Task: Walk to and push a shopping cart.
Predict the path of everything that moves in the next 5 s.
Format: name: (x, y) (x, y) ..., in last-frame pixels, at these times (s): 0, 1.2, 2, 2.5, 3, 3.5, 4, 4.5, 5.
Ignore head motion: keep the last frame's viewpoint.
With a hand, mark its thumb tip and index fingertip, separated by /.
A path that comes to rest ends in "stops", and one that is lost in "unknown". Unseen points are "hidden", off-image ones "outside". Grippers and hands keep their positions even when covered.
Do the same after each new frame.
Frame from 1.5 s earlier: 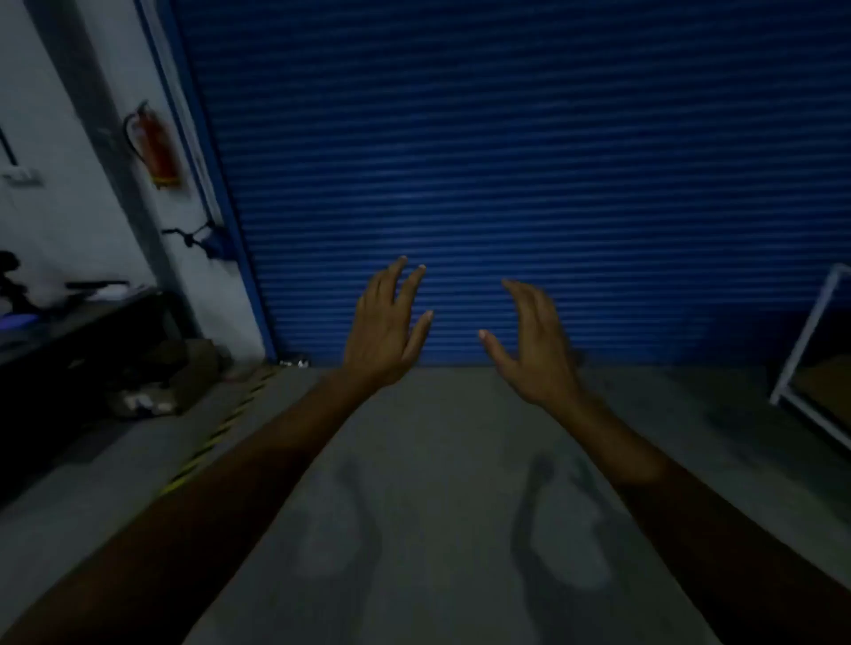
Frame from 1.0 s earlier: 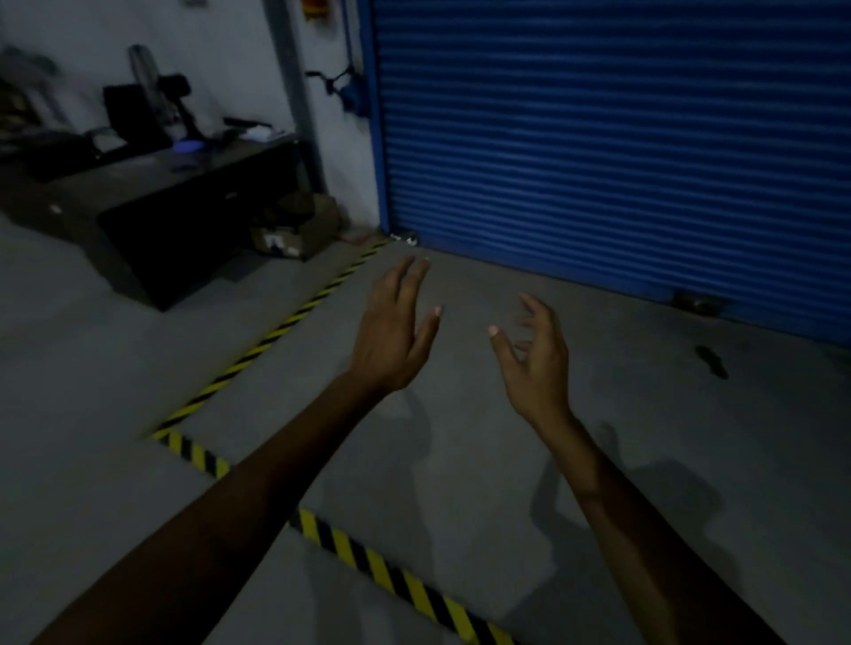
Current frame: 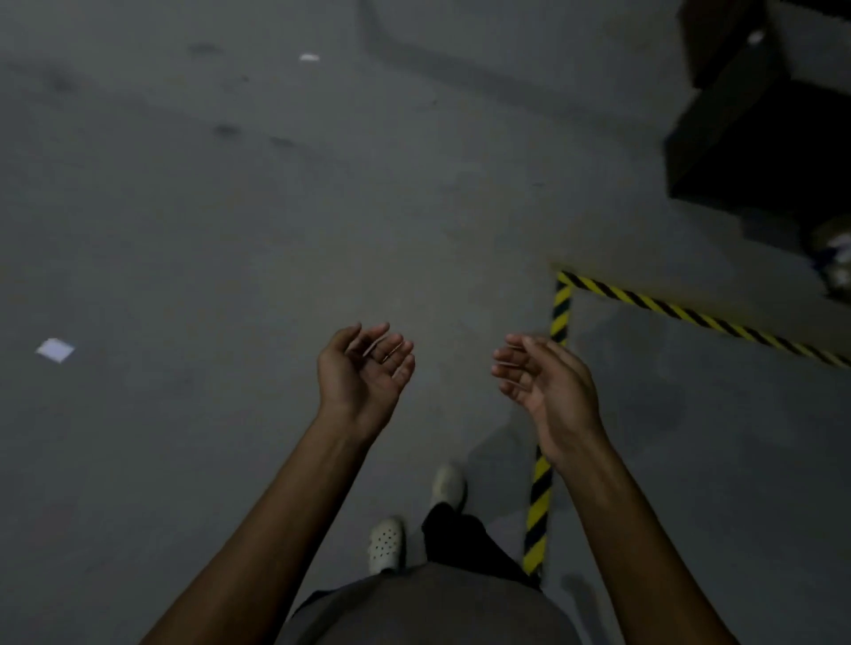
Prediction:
left hand: (364, 329)/(390, 332) (53, 333)/(60, 320) outside outside outside outside outside outside outside
right hand: (524, 343)/(506, 344) (106, 207)/(90, 207) outside outside outside outside outside outside outside

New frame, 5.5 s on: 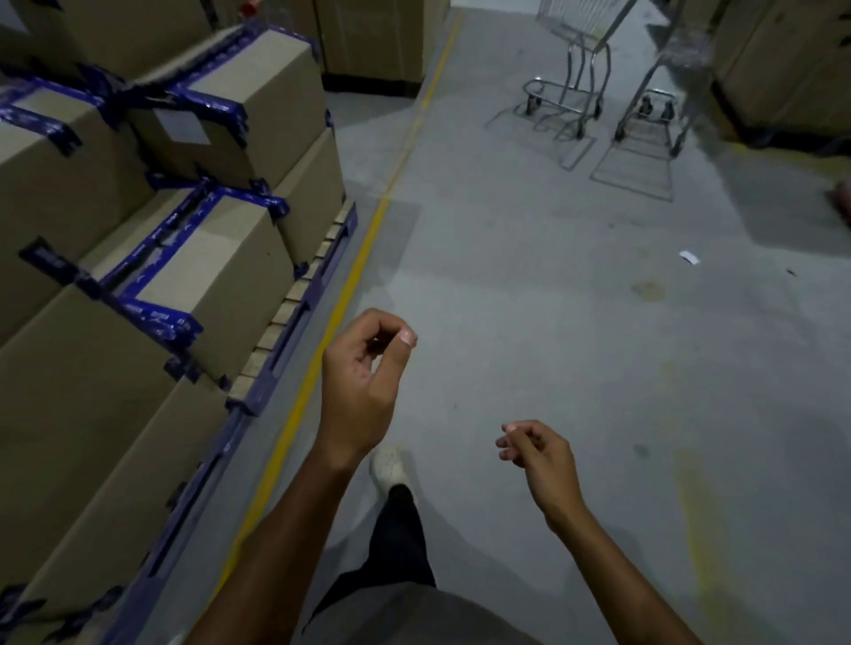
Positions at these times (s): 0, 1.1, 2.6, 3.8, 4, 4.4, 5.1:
metal shopping cart with red corners: hidden (254, 40) (254, 40) (237, 24) (238, 26) (246, 24) (292, 22)
left hand: (404, 329)/(409, 346) (466, 12)/(466, 27) outside outside/(251, 5) outside/(253, 7) outside/(262, 6) outside/(313, 5)
right hand: (508, 429)/(501, 437) (505, 73)/(501, 76) outside outside/(274, 3) outside/(281, 7) outside/(291, 1) outside/(337, 2)

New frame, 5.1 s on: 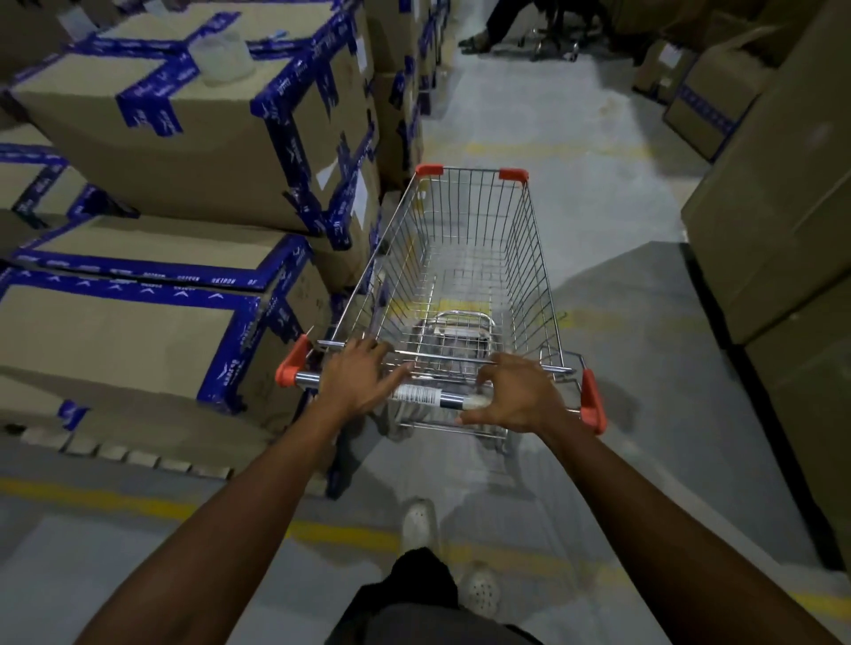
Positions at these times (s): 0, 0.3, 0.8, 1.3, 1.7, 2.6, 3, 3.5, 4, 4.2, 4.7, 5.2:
metal shopping cart with red corners: (459, 303) (449, 338) (418, 424) (376, 543) outside outside outside outside outside outside outside outside
left hand: (412, 360)/(390, 346) (394, 421)/(373, 398) (326, 590)/(313, 531) outside outside outside unknown
right hand: (454, 419)/(476, 387) (440, 491)/(468, 446) outside/(427, 608) outside outside unknown

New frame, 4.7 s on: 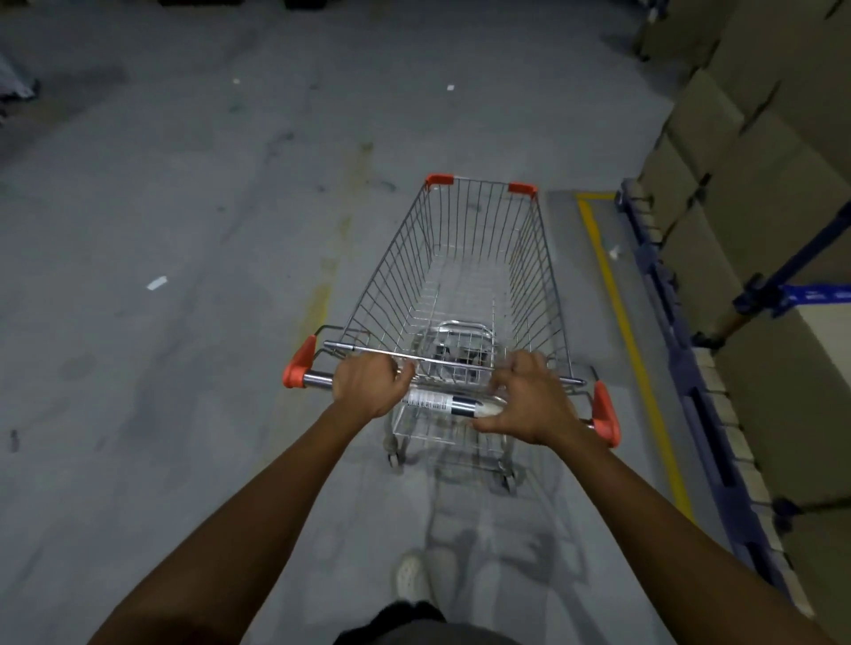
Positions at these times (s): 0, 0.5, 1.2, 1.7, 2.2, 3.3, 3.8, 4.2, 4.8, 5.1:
metal shopping cart with red corners: (465, 310) (424, 184) (427, 79) (429, 32) (458, 4) outside outside outside outside outside
left hand: (412, 362)/(382, 390) (403, 219)/(375, 244) (410, 117)/(382, 125) (420, 60)/(398, 70) (447, 26)/(428, 34) outside outside outside outside outside
right hand: (472, 427)/(494, 401) (434, 250)/(473, 260) (438, 118)/(465, 130) (442, 65)/(462, 73) (464, 30)/(481, 36) outside outside outside outside outside

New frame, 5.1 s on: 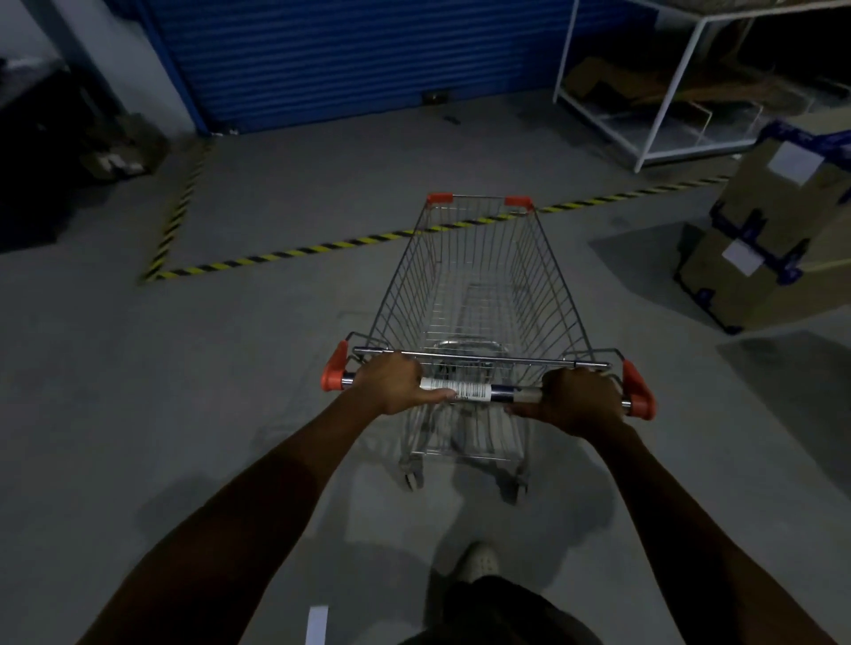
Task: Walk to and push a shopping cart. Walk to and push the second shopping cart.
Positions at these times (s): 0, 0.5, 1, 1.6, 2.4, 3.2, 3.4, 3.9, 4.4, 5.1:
metal shopping cart with red corners: (476, 314) (518, 186) (533, 112) (574, 65) (599, 35) (624, 15) (633, 10) (640, 8) (649, 1) outside
left hand: (451, 394)/(405, 394) (496, 240)/(459, 248) (517, 154)/(490, 160) (563, 88)/(537, 103) (585, 60)/(567, 66) (614, 39)/(597, 45) (627, 37)/(610, 43) (640, 28)/(619, 43) (653, 19)/(631, 38) (657, 21)/(645, 29)
right hand: (508, 405)/(550, 402) (534, 247)/(566, 249) (548, 151)/(572, 162) (588, 96)/(607, 107) (607, 59)/(624, 68) (636, 36)/(652, 41) (648, 22)/(662, 35) (659, 21)/(672, 32) (671, 12)/(678, 21) (677, 13)/(683, 21)

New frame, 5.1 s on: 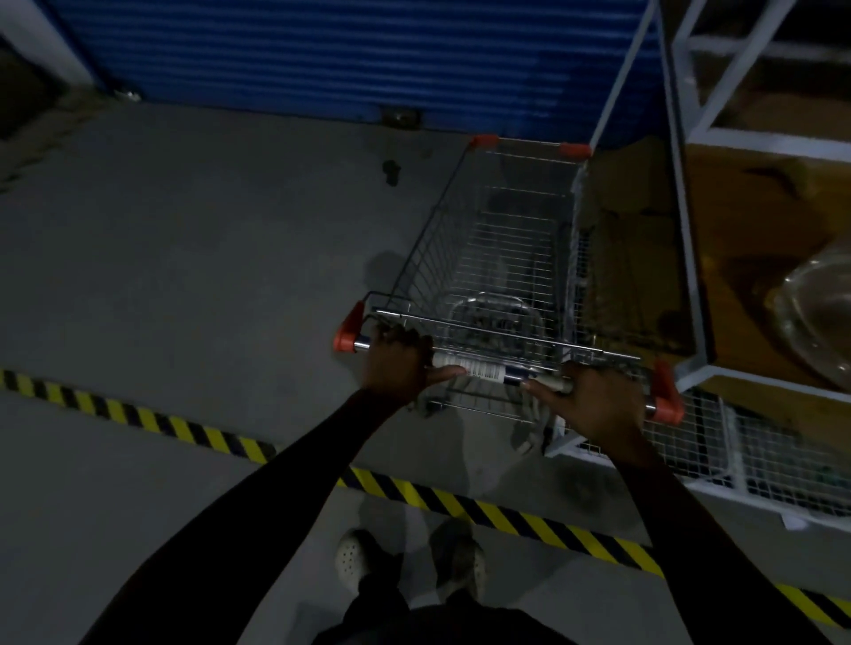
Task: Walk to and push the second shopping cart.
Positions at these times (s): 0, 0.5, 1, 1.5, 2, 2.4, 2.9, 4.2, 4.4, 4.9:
metal shopping cart with red corners: (508, 277) (516, 293) (516, 293) hidden hidden hidden hidden hidden hidden hidden
left hand: (461, 364)/(416, 366) (325, 340)/(323, 332) outside/(3, 489) outside outside outside unknown
right hand: (527, 379)/(567, 393) (457, 355)/(473, 349) outside outside outside outside outside unknown

